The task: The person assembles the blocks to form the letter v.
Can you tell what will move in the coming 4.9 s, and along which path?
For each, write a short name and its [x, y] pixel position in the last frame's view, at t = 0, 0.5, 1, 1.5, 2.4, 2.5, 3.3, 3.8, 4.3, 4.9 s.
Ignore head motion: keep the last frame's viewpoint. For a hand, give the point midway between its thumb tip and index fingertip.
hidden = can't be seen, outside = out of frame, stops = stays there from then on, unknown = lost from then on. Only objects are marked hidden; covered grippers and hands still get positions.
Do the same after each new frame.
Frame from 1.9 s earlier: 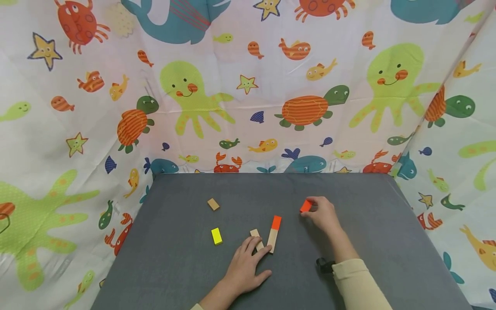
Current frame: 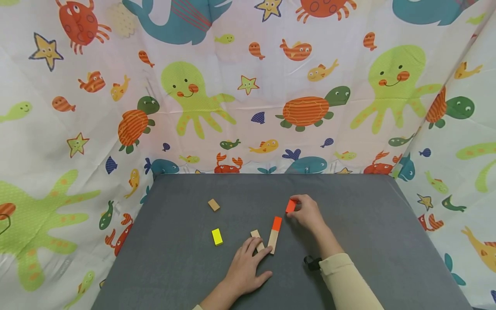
orange block: [291, 206] [287, 207] [283, 207] [281, 209] stops
right hand: [291, 206] [287, 206] [283, 206] [281, 207] [280, 209] [280, 209] [279, 209] [280, 204] [277, 205] [279, 212]

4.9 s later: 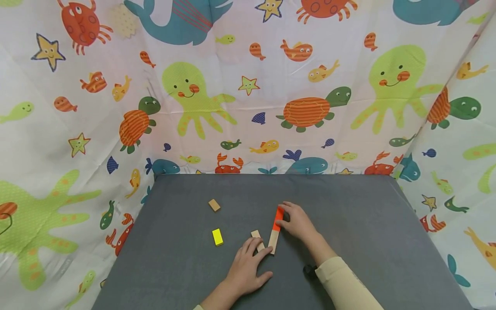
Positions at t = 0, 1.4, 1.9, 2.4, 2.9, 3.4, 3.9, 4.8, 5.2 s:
left hand: [275, 259] [276, 259] [275, 257] [268, 251] [260, 246] [255, 243] [251, 240] [239, 232] [231, 229]

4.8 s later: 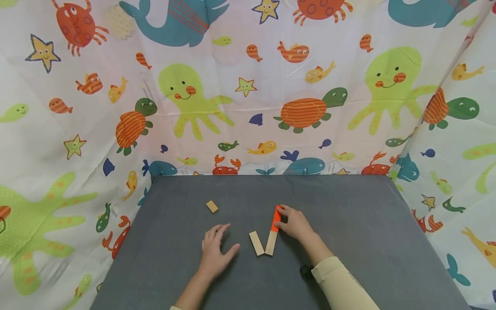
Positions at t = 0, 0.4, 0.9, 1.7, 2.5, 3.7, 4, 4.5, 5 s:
yellow block: [216, 238] [216, 238] [216, 238] [216, 238] [216, 237] [220, 232] [221, 231] stops
left hand: [237, 234] [229, 230] [224, 229] [218, 236] [220, 236] [224, 230] [225, 229] stops

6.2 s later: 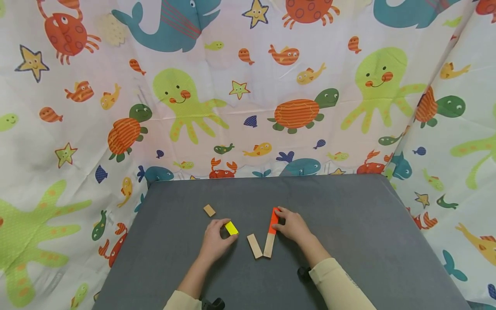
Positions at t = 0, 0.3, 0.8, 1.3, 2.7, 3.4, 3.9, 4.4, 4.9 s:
yellow block: [231, 228] [233, 226] [240, 225] [244, 226] stops
left hand: [236, 226] [238, 224] [244, 223] [249, 224] [251, 226] [251, 226] [243, 218] [236, 218] [229, 215]

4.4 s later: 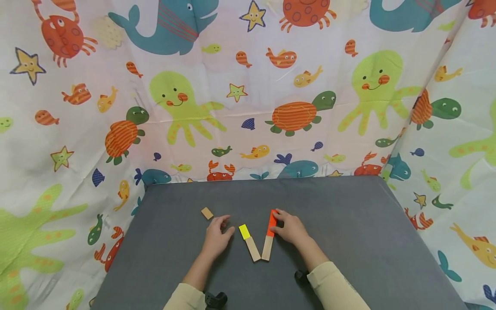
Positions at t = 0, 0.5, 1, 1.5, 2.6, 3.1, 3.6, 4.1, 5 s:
left hand: [234, 221] [227, 218] [223, 215] [220, 215] [213, 211] [212, 211] [210, 212] [212, 213] [220, 211]

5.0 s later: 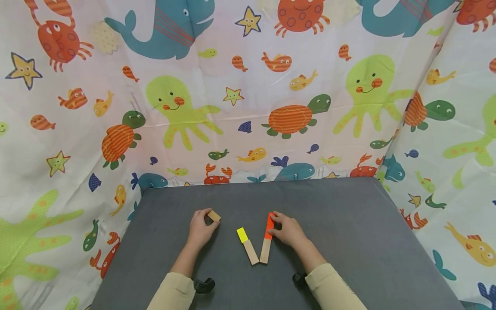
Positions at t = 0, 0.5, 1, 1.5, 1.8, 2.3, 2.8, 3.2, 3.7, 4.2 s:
short brown wooden block: [214, 216] [220, 213] [228, 215] [232, 218] [234, 219] [236, 221] stops
left hand: [218, 214] [224, 211] [231, 213] [236, 215] [237, 217] stops

